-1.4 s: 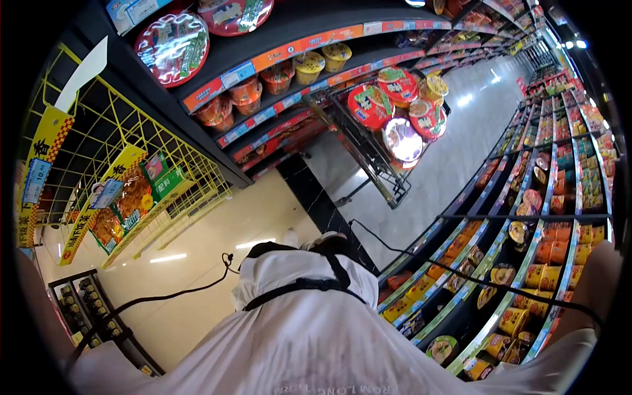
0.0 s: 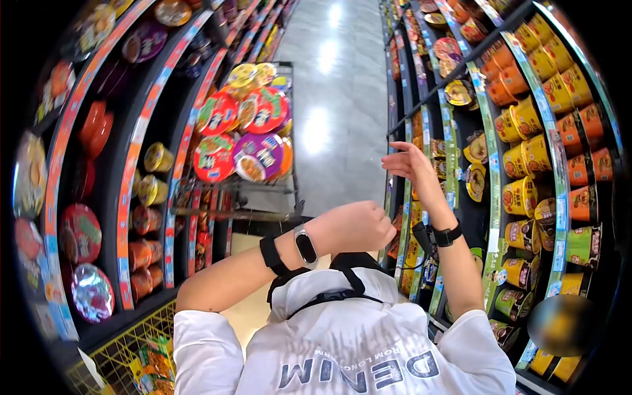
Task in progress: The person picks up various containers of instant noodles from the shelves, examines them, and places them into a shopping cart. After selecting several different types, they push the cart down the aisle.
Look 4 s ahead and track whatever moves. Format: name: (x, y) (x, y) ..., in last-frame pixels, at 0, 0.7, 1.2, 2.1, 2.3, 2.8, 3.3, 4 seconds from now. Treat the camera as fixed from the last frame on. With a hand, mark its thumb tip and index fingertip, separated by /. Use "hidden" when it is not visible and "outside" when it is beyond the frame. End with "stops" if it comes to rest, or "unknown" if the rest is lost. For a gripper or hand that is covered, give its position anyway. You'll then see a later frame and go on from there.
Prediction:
left hand: (373, 229)/(370, 229) (385, 83)/(388, 81) (344, 2)/(340, 3) outside outside outside outside outside
right hand: (413, 144)/(392, 143) (417, 72)/(412, 75) (421, 33)/(420, 38) outside outside outside outside outside

